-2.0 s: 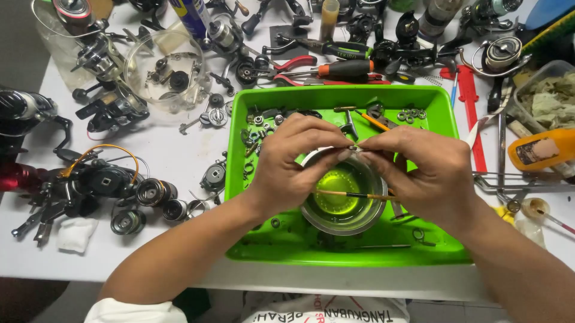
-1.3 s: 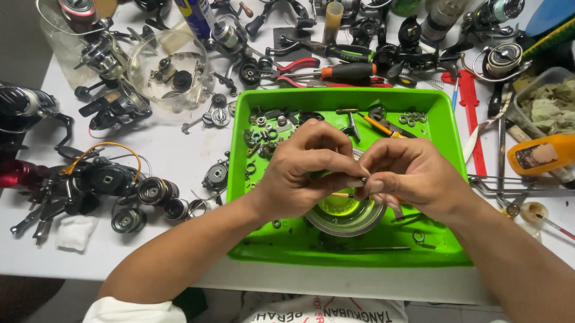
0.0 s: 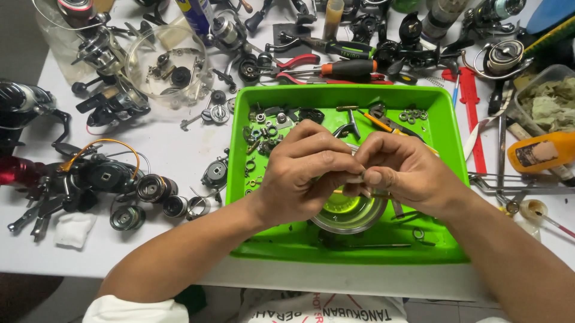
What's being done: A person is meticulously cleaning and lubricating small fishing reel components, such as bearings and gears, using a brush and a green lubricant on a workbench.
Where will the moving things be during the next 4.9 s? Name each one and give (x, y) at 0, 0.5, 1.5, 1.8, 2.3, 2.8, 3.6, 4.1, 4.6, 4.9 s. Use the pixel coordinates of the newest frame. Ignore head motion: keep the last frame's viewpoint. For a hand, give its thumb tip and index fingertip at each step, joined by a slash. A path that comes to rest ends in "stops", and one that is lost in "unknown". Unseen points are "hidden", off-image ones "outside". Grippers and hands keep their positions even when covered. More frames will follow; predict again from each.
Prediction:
small metal ball bearing: (361, 176) (362, 172) (363, 176) (363, 174) hidden hidden hidden hidden (356, 155) (359, 154)
small thin metal blade: (367, 186) (366, 184) hidden hidden hidden hidden hidden hidden (359, 160) hidden
left hand: (352, 167)/(359, 169) (358, 167)/(363, 165) (347, 167)/(360, 167) (348, 166)/(359, 166) (356, 173)/(365, 171) (360, 172)/(371, 167) (354, 175)/(366, 171) (353, 168)/(360, 168) (350, 157)/(353, 151) (353, 156)/(357, 145)
right hand: (370, 177)/(358, 168) (371, 172)/(363, 163) (372, 173)/(360, 167) (372, 172)/(360, 163) (377, 174)/(365, 166) (382, 175)/(374, 168) (377, 176)/(367, 166) (375, 170)/(366, 167) (365, 161)/(375, 152) (359, 164)/(362, 152)

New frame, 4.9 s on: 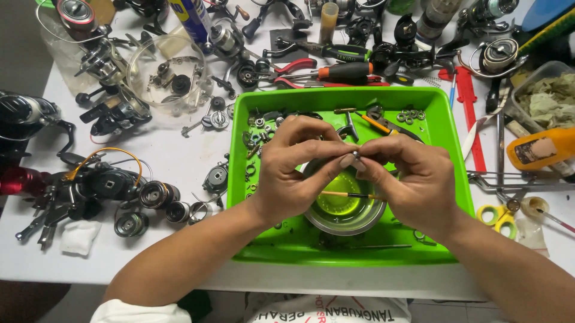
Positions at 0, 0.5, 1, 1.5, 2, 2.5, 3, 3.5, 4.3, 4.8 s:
small metal ball bearing: (356, 154) (356, 152) (356, 155) (352, 156) (355, 166) (357, 177) hidden hidden hidden (357, 167)
small thin metal blade: hidden hidden hidden (363, 158) (354, 174) (354, 182) (354, 180) (353, 178) (353, 174) (357, 171)
left hand: (349, 157)/(352, 146) (352, 157)/(353, 139) (352, 158)/(351, 152) (348, 159)/(351, 150) (349, 173)/(357, 164) (349, 174)/(357, 172) (350, 172)/(358, 169) (352, 174)/(355, 169) (352, 169)/(353, 163) (351, 169)/(353, 163)
right hand: (357, 164)/(359, 152) (364, 158)/(367, 151) (360, 162)/(363, 157) (377, 169)/(378, 157) (359, 175)/(359, 174) (368, 180)/(357, 182) (364, 178)/(350, 181) (362, 174)/(358, 182) (362, 167)/(355, 178) (364, 167)/(350, 178)

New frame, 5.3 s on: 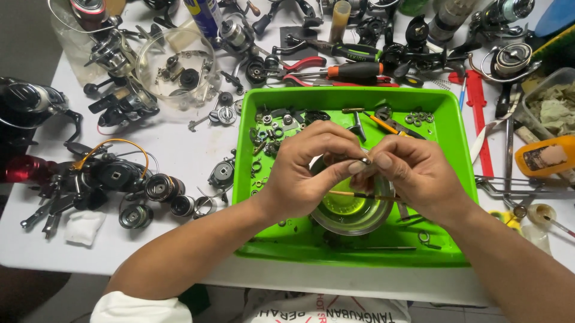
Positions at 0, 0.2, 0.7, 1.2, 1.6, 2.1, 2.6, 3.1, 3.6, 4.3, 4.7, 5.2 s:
small thin metal blade: (370, 169) (376, 157) (374, 163) hidden hidden hidden hidden (374, 159) (360, 170) stops
right hand: (379, 160)/(367, 170) (381, 150)/(379, 164) (376, 151)/(372, 168) (371, 161)/(369, 160) (368, 165)/(373, 151) (369, 160)/(379, 153) (366, 162)/(371, 157) (392, 162)/(392, 161) (371, 167)/(367, 168) (372, 168)/(361, 170) (369, 169)/(363, 174) (375, 166)/(363, 170)

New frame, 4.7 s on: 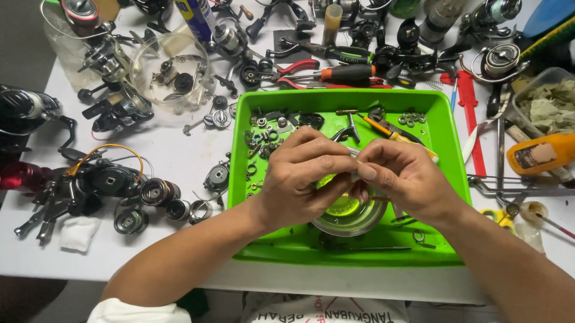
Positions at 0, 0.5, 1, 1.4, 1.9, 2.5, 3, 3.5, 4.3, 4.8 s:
small metal ball bearing: hidden (358, 167) (359, 170) (359, 172) (353, 165) (355, 162) (355, 159) (339, 149) (357, 167) hidden
small thin metal blade: (355, 177) (355, 174) (356, 179) (355, 177) (366, 161) (361, 167) (362, 166) (364, 164) (359, 172) hidden
left hand: (357, 172)/(359, 168) (352, 167)/(355, 164) (357, 176)/(361, 169) (354, 171)/(356, 167) (350, 169)/(356, 162) (353, 167)/(357, 158) (352, 162)/(357, 154) (336, 154)/(344, 148) (351, 165)/(355, 160) (355, 170)/(355, 167)
right hand: (362, 171)/(357, 176) (368, 168)/(356, 172) (364, 173)/(358, 178) (369, 172)/(354, 175) (380, 155)/(377, 162) (364, 159)/(360, 170) (359, 169)/(359, 162) (374, 166)/(371, 159) (366, 172)/(362, 170) (362, 175)/(363, 177)

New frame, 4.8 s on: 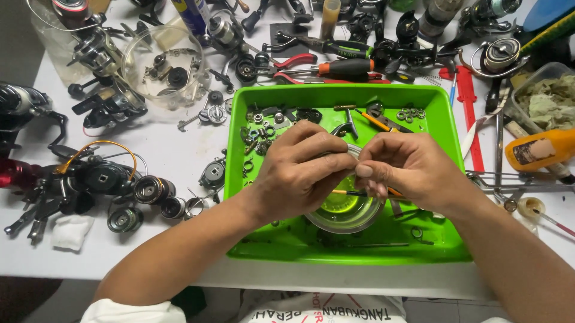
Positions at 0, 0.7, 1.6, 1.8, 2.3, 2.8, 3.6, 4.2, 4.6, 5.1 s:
small metal ball bearing: hidden hidden hidden hidden hidden hidden (358, 168) (347, 157) (354, 158) (359, 154)
small thin metal blade: hidden hidden (353, 180) (352, 180) (352, 181) (353, 176) (353, 174) (356, 159) (359, 160) (362, 160)
left hand: (354, 167)/(353, 164) (350, 170)/(355, 165) (350, 169)/(355, 169) (351, 168)/(355, 169) (352, 170)/(357, 169) (355, 169)/(359, 167) (353, 166)/(354, 162) (341, 161)/(347, 156) (350, 162)/(350, 154) (354, 158)/(351, 150)
right hand: (360, 171)/(361, 173) (363, 174)/(357, 175) (365, 178)/(358, 180) (364, 178)/(358, 178) (364, 177)/(357, 179) (363, 173)/(357, 177) (364, 167)/(352, 176) (368, 159)/(368, 152) (371, 160)/(365, 151) (371, 159)/(371, 153)

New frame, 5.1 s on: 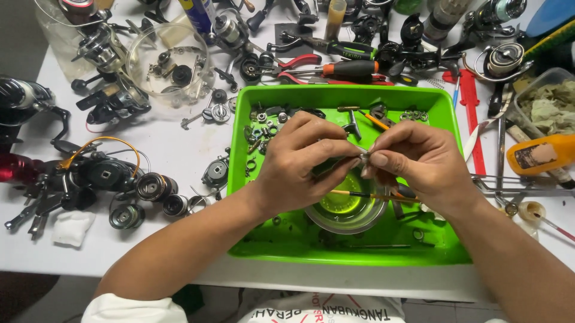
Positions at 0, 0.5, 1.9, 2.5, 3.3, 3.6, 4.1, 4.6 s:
small metal ball bearing: (364, 153) hidden hidden hidden hidden hidden (368, 170) (354, 152)
small thin metal blade: (366, 160) hidden (363, 186) (362, 187) (362, 186) (363, 183) (361, 177) (358, 160)
left hand: (359, 158)/(357, 150) (362, 159)/(357, 154) (366, 180)/(365, 176) (366, 183)/(366, 176) (366, 180)/(365, 174) (366, 179)/(367, 172) (363, 172)/(363, 165) (348, 156)/(351, 150)
right hand: (375, 160)/(375, 153) (366, 163)/(360, 159) (377, 185)/(370, 174) (374, 182)/(369, 176) (377, 179)/(367, 174) (377, 178)/(369, 172) (377, 168)/(364, 166) (370, 168)/(373, 163)

